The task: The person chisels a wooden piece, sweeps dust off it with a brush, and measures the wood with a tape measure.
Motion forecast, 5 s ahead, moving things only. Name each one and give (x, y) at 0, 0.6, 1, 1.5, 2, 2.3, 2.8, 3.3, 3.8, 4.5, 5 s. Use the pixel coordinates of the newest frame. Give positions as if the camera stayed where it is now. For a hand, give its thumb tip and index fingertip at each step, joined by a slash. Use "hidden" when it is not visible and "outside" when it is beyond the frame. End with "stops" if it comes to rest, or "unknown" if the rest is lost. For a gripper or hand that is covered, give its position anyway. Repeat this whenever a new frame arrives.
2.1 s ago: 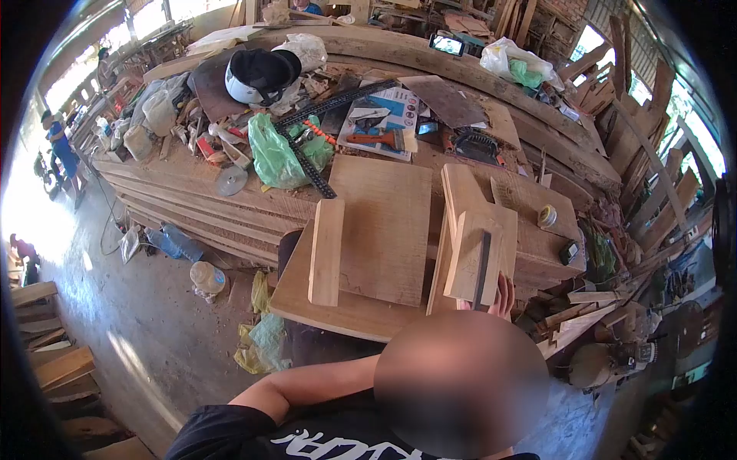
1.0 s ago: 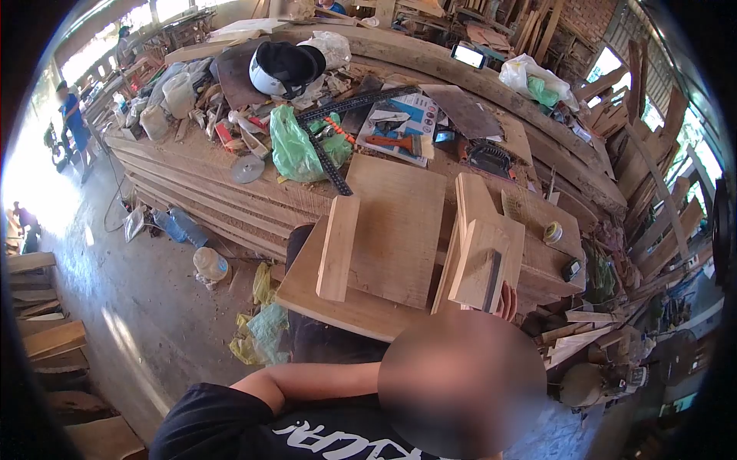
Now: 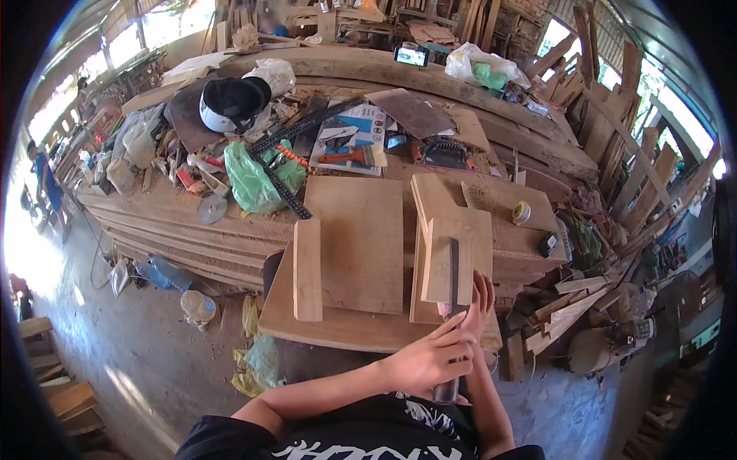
wood-handled chisel: (451, 317) (454, 312) (451, 316) (456, 326) (454, 315) (452, 330) (450, 308) (450, 312) (451, 326) (458, 300) (460, 324)
left hand: (463, 404)/(461, 370) (461, 396)/(461, 361) (457, 405)/(460, 369) (455, 409)/(460, 375) (460, 395)/(461, 366) (452, 404)/(455, 378) (456, 385)/(452, 355) (457, 382)/(452, 359) (456, 392)/(453, 376) (470, 370)/(465, 354) (470, 374)/(470, 366)

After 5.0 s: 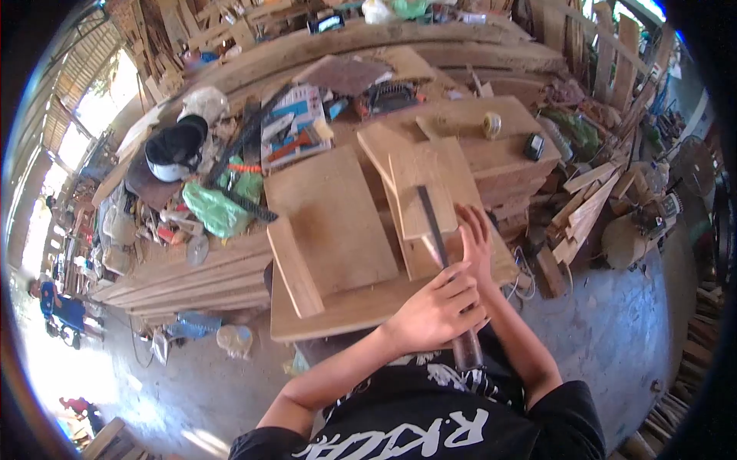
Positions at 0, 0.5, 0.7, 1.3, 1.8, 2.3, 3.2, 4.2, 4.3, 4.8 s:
wood-handled chisel: (447, 271) (451, 269) (454, 269) (460, 267) (450, 252) (439, 240) (276, 117) (257, 129) stops
orange-handled paintbrush: (303, 139) (303, 139) (303, 139) (303, 139) (303, 139) (303, 139) (303, 139) (303, 126) (301, 121) (393, 223)
left hand: (477, 323)/(473, 315) (473, 324)/(474, 309) (479, 323)/(480, 308) (485, 316)/(485, 294) (470, 309)/(472, 279) (453, 302)/(461, 263) (273, 142)/(284, 129) (289, 134)/(282, 130) (295, 128)/(291, 120) (378, 195)/(370, 175)

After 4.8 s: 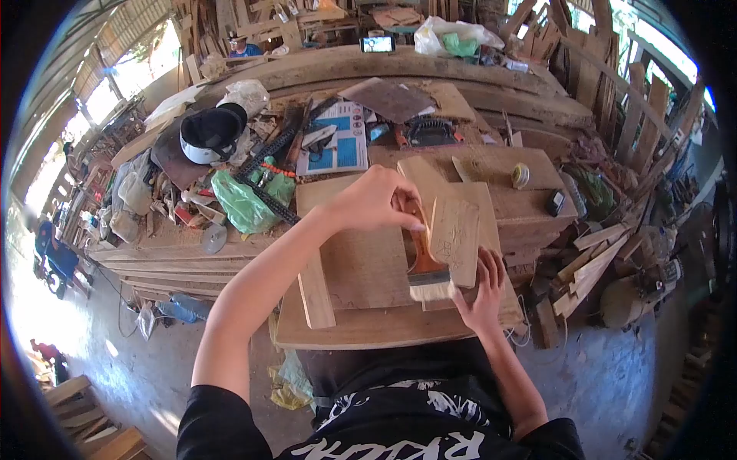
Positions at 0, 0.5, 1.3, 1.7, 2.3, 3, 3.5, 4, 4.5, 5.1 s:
orange-handled paintbrush: (424, 255) (446, 171) (452, 259) (493, 167) (484, 303) (483, 198) (486, 256) (465, 204) (456, 264) (465, 202)
left hand: (419, 227)/(413, 207) (432, 167)/(428, 154) (483, 234)/(477, 212) (488, 179)/(487, 168) (472, 308)/(474, 299) (499, 190)/(484, 171) (493, 304)/(493, 289) (479, 170)/(464, 157) (439, 306)/(447, 294) (461, 211)/(454, 194)
right hand: (453, 287)/(476, 256) (452, 285)/(476, 255) (453, 288)/(476, 256) (452, 286)/(475, 258) (453, 289)/(472, 259) (452, 289)/(476, 257) (453, 304)/(472, 274) (452, 289)/(476, 258) stops

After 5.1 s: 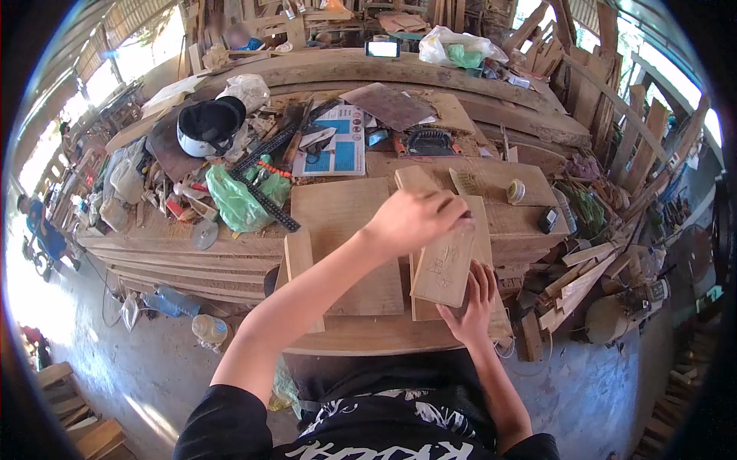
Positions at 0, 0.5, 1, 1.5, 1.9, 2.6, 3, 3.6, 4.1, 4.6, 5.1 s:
orange-handled paintbrush: (463, 216) (430, 304) (400, 322) (448, 228) (462, 256) (452, 278) (445, 206) (465, 305) (481, 309) (455, 241) (463, 306)
short carved wooden block: (444, 264) (444, 264) (439, 258) (450, 273) (461, 261) (464, 259) (462, 262) (455, 255) (457, 261) (461, 277) (451, 344)
left hand: (460, 225)/(454, 208) (414, 352)/(430, 332) (384, 331)/(385, 316) (445, 188)/(444, 175) (457, 260)/(461, 245) (449, 248)/(443, 241) (456, 225)/(455, 213) (473, 354)/(481, 330) (450, 322)/(430, 275) (439, 317)/(430, 274) (421, 323)/(428, 280)
right hand: (439, 302)/(468, 271) (438, 304)/(471, 272) (420, 297)/(426, 254) (431, 297)/(469, 260) (442, 292)/(481, 260) (487, 284)/(492, 262) (472, 286)/(495, 263) (452, 292)/(472, 267) (457, 314)/(462, 304) (439, 241)/(445, 229) (447, 305)/(450, 292)

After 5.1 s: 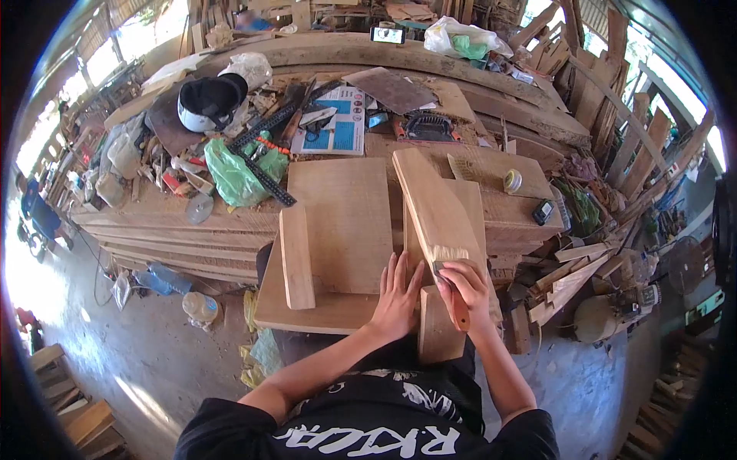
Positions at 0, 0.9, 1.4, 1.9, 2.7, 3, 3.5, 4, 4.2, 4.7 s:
orange-handled paintbrush: (455, 287) (489, 276) (476, 206) (475, 219) (461, 330) (482, 303) (485, 287) (488, 276) (487, 274) (467, 277)
short carved wooden block: (441, 327) (451, 314) (454, 267) (441, 268) (445, 266) (453, 270) (457, 262) (464, 264) (462, 263) (449, 259)
left hand: (413, 303)/(421, 260) (441, 366)/(438, 300) (458, 318)/(445, 266) (455, 318)/(429, 262) (447, 314)/(433, 263) (450, 315)/(446, 268) (457, 312)/(458, 261) (457, 315)/(456, 265) (457, 315)/(457, 267) (451, 311)/(452, 268)
right hand: (440, 286)/(443, 272) (488, 273)/(482, 260) (478, 203)/(472, 184) (469, 221)/(468, 201) (451, 339)/(442, 319) (472, 300)/(472, 276) (477, 280)/(480, 267) (483, 277)/(487, 259) (483, 277)/(489, 257) (463, 281)/(471, 267)

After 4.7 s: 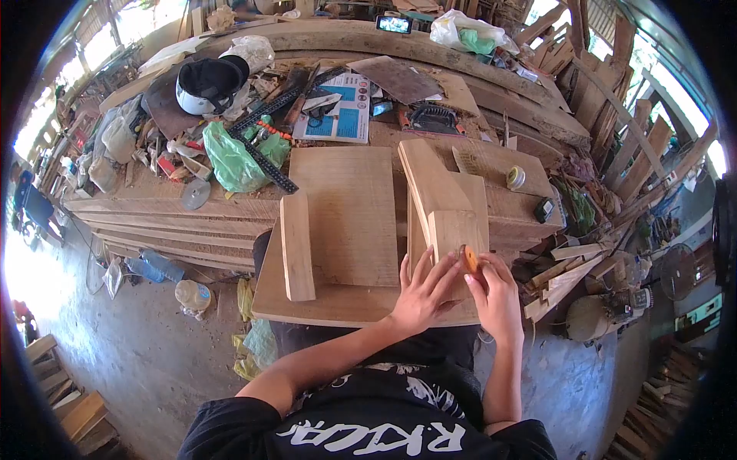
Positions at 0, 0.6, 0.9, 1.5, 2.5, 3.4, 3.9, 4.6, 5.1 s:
orange-handled paintbrush: (474, 273) (491, 225) (446, 200) (463, 299) (446, 286) (441, 233) (400, 227) (433, 259) (433, 253)
left hand: (454, 305)/(458, 263) (456, 304)/(447, 253) (455, 302)/(428, 243) (451, 301)/(431, 246) (448, 299)/(425, 244) (452, 302)/(419, 243) (454, 301)/(414, 242) (452, 300)/(433, 252) (440, 284)/(431, 242)
right hand: (470, 276)/(478, 262) (486, 214)/(494, 220) (441, 200)/(450, 199) (460, 306)/(462, 300) (430, 276)/(446, 287) (428, 214)/(424, 222) (376, 217)/(383, 212) (444, 235)/(446, 214) (450, 220)/(441, 213)

